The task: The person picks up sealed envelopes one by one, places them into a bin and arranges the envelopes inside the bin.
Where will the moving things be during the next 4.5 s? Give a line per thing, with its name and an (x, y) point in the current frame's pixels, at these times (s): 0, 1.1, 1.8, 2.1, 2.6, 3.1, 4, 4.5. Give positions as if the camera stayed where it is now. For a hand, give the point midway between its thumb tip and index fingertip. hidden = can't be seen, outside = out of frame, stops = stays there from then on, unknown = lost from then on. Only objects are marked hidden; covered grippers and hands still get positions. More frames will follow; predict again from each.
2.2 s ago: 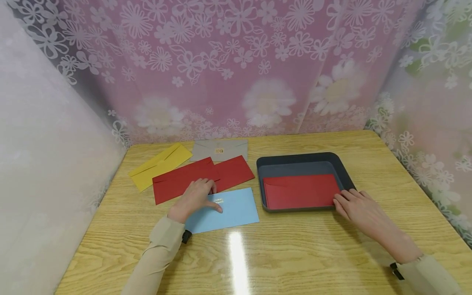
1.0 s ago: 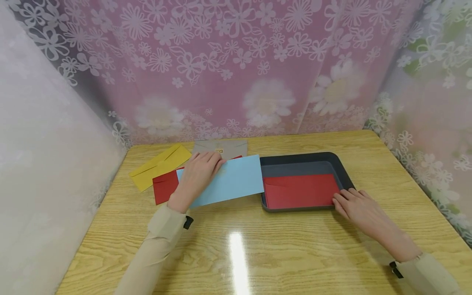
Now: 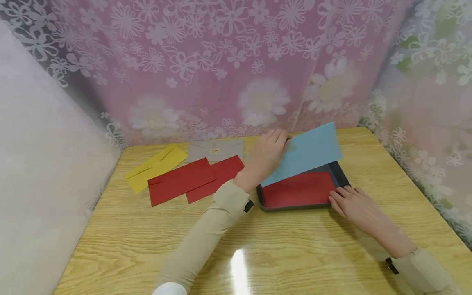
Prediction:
light blue envelope: (299, 155) (299, 189) stops
left hand: (294, 142) (299, 174) (268, 158) (242, 159) (199, 166) (188, 175) (189, 171) (190, 160)

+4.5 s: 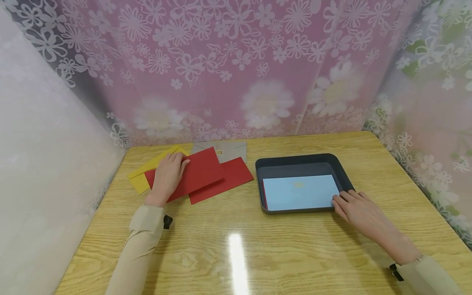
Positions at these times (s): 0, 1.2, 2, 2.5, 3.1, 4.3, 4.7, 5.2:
red envelope: (187, 175) (272, 153) (305, 179) (303, 191) (300, 194) stops
left hand: (193, 161) (276, 140) (307, 164) (305, 175) (287, 159) (214, 177) (212, 179) (215, 171)

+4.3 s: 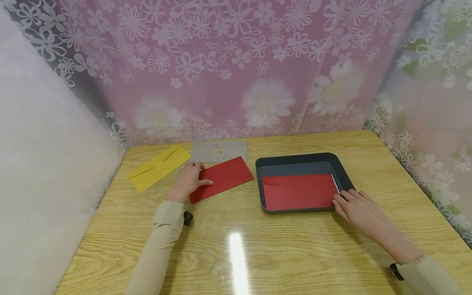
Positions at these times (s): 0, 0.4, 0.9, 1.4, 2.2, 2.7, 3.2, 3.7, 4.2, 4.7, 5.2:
red envelope: (219, 179) (219, 180) (219, 176) (216, 173) (245, 158) (294, 157) (303, 176) (302, 189) stops
left hand: (214, 176) (212, 179) (215, 171) (209, 162) (238, 144) (281, 141) (297, 160) (296, 173) (282, 160) (230, 151) (193, 161)

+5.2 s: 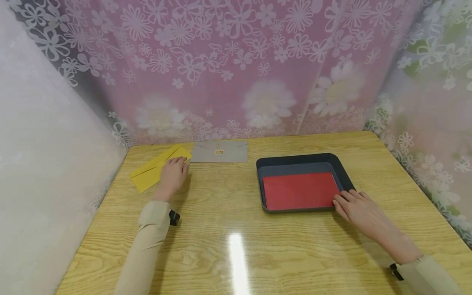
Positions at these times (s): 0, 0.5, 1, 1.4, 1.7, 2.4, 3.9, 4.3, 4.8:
yellow envelope: (160, 167) (161, 167) (162, 173) (167, 176) (176, 180) (196, 182) (210, 184) (212, 189) (210, 188)
left hand: (194, 161) (185, 171) (187, 178) (191, 184) (197, 189) (216, 195) (217, 177) (216, 182) (214, 176)

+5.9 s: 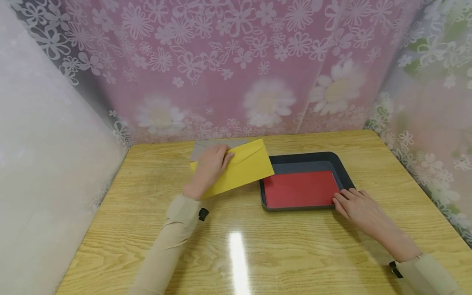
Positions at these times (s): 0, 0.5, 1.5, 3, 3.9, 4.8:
yellow envelope: (233, 168) (266, 164) (299, 179) (298, 189) stops
gray envelope with gold seal: (206, 147) (206, 147) (206, 147) (206, 147) hidden (219, 167)
left hand: (237, 154) (268, 149) (303, 164) (251, 156) unknown

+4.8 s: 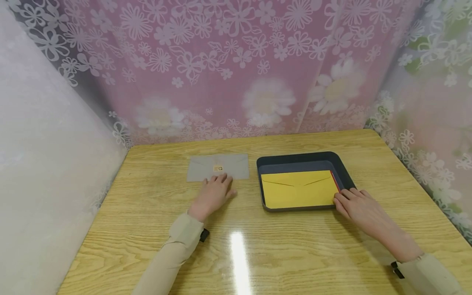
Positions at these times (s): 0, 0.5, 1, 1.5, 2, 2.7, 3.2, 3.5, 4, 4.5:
gray envelope with gold seal: (218, 167) (220, 177) (222, 179) (222, 179) (223, 184) (220, 172) (241, 159) (271, 154) (303, 166) (301, 186)
left hand: (239, 183) (242, 195) (233, 173) (228, 175) (226, 179) (226, 156) (246, 140) (274, 134) (305, 149) (305, 168)

